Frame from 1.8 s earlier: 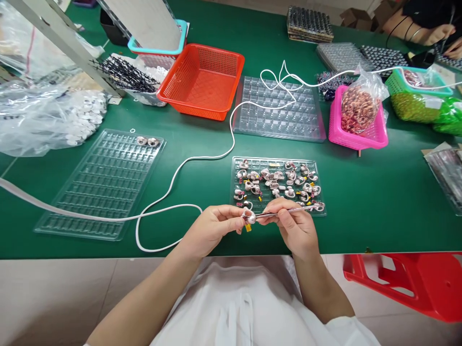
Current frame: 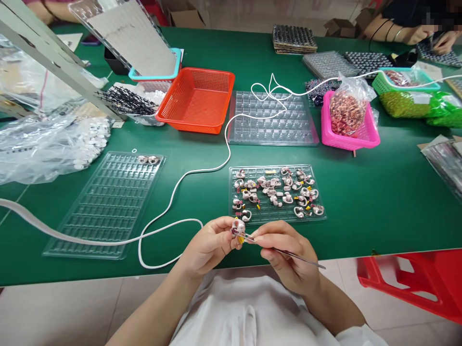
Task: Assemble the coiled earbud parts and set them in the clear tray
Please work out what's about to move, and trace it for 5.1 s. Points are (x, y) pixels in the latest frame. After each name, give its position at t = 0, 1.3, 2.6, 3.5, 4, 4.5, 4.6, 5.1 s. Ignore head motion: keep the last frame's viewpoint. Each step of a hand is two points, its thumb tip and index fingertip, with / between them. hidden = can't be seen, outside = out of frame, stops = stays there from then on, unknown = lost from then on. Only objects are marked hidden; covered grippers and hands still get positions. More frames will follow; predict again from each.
metal tweezers: (283, 251) (273, 224) (276, 222) (308, 220) (320, 236) (371, 195) (365, 195) (335, 202)
white hooked earbud with yellow battery: (239, 228) (239, 232) (241, 233) (245, 226) (294, 232) (329, 212) (335, 209) (366, 191)
left hand: (232, 233)/(239, 227) (235, 235)/(242, 232) (240, 237)/(245, 235) (245, 229)/(248, 225) (297, 246)/(303, 234) (266, 260)/(272, 247) (246, 243)/(253, 238) (237, 219)/(243, 213)
right hand: (266, 254)/(258, 241) (270, 227)/(259, 226) (270, 224)/(260, 225) (292, 219)/(277, 223) (306, 236)/(306, 242) (362, 192)/(358, 195) (353, 194)/(350, 194) (254, 200)/(251, 196)

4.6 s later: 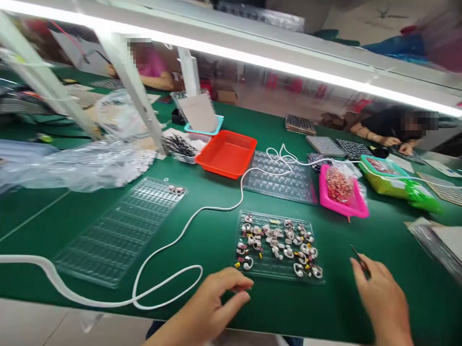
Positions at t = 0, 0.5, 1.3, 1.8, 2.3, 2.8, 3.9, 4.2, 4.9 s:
metal tweezers: (362, 264) (334, 266) (275, 268) (274, 269) (274, 276) (280, 282) (274, 277) (274, 276) (272, 266)
white hooked earbud with yellow battery: (333, 272) (362, 259) stops
white hooked earbud with yellow battery: (257, 246) (258, 253) (260, 269) (258, 275) (255, 278) (242, 265) (250, 276) stops
left hand: (250, 293)/(256, 288) (243, 265)/(248, 259) (254, 273)/(258, 265) (254, 271)/(255, 273) (255, 274)/(256, 271) (246, 263)/(251, 261) (250, 271)/(259, 270) (249, 275)/(258, 267) (249, 277)/(257, 269)
right hand: (351, 261)/(348, 260) (259, 248)/(257, 243) (260, 275)/(260, 270) (259, 278)/(255, 270) (260, 276)/(257, 276) (260, 280)/(260, 271) (258, 276)/(257, 278) (258, 274)/(256, 275) (257, 272)/(257, 270)

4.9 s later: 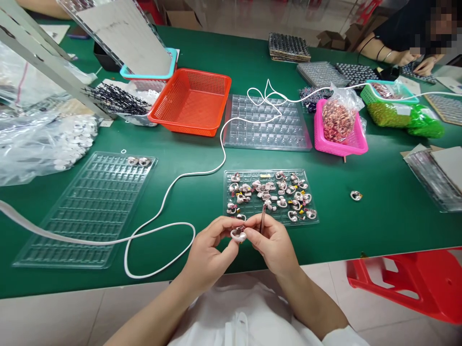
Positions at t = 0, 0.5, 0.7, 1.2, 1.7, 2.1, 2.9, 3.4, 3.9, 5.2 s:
metal tweezers: (262, 221) (260, 225) (260, 217) (260, 219) (257, 235) (259, 230) (248, 239) (249, 232) (253, 232) (250, 228)
right hand: (245, 230)/(246, 227) (244, 231)/(244, 234) (243, 229)/(247, 231) (244, 227)/(247, 229) (243, 237)/(240, 234) (244, 236)/(244, 235) (244, 242)/(231, 241) (238, 236)/(229, 235) (241, 234)/(234, 234) (238, 233)/(238, 237)

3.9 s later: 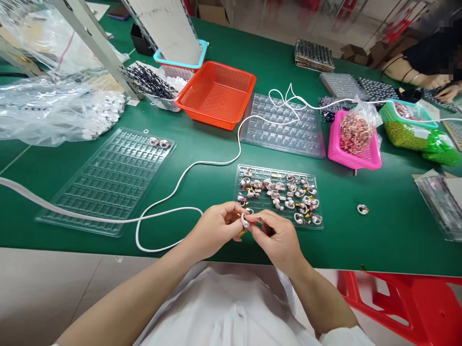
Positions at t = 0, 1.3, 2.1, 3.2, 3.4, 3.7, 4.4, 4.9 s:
metal tweezers: (263, 226) (259, 221) (264, 223) (262, 223) (263, 222) (261, 220) (259, 214) (258, 218)
left hand: (253, 220)/(250, 219) (250, 225)/(247, 222) (245, 221)/(250, 211) (241, 225)/(246, 222) (240, 225)/(246, 222) (241, 226)/(244, 222) (245, 223)/(248, 220) (245, 225)/(245, 221)
right hand: (251, 226)/(244, 224) (248, 224)/(247, 229) (252, 224)/(248, 223) (250, 220)/(249, 222) (251, 222)/(249, 225) (250, 220)/(251, 226) (250, 217)/(253, 223) (248, 219)/(253, 227)

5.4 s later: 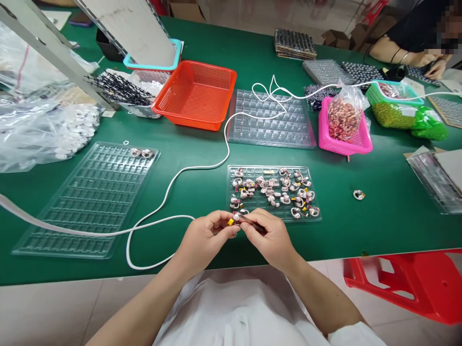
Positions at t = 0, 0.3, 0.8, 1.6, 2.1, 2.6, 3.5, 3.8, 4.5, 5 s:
metal tweezers: (256, 226) (257, 233) (258, 228) (257, 221) (258, 222) (258, 221) (258, 234) (256, 238) (250, 248) (242, 253)
white hooked earbud with yellow battery: (236, 218) (238, 219) (238, 222) (240, 221) (241, 222) (242, 226) (238, 221) (239, 221) (243, 226) (239, 231)
left hand: (237, 226)/(237, 223) (239, 228)/(238, 223) (238, 231)/(240, 228) (233, 229)/(239, 224) (234, 230)/(241, 227) (240, 233)/(243, 230) (239, 230)/(240, 224) (240, 229)/(239, 224) (232, 227)/(237, 221) (244, 232)/(244, 229)
right hand: (244, 225)/(237, 225) (246, 230)/(237, 228) (246, 229)/(242, 228) (246, 225)/(243, 227) (248, 227)/(245, 229) (250, 229)/(251, 233) (248, 232)/(238, 232) (249, 231)/(238, 232) (251, 239)/(239, 234) (247, 243)/(236, 243)

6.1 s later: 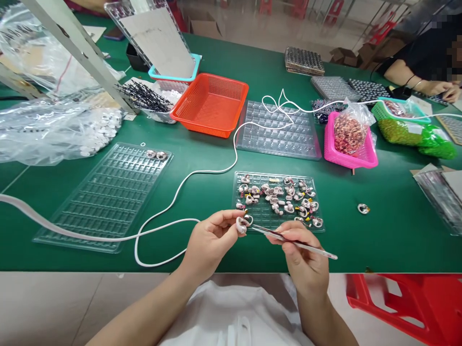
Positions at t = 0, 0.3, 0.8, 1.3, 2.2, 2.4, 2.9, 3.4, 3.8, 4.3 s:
metal tweezers: (292, 241) (285, 245) (281, 245) (281, 244) (282, 231) (269, 232) (265, 227) (269, 226) stops
white hooked earbud with yellow battery: (241, 226) (241, 226) (241, 225) (241, 227) (244, 233) (247, 233) (248, 232) (251, 236) stops
left hand: (246, 224)/(245, 217) (244, 224)/(244, 218) (243, 224)/(245, 219) (241, 225)/(245, 220) (242, 230)/(249, 228) (246, 230)/(253, 226) (245, 232)/(254, 222) (249, 235)/(260, 227) stops
right hand: (288, 245)/(284, 236) (275, 247)/(276, 239) (271, 247)/(271, 239) (270, 248)/(272, 242) (272, 232)/(261, 231) (249, 238)/(252, 232) (249, 231)/(252, 230) (252, 235)/(258, 233) (252, 237)/(260, 233) (255, 238)/(263, 235)

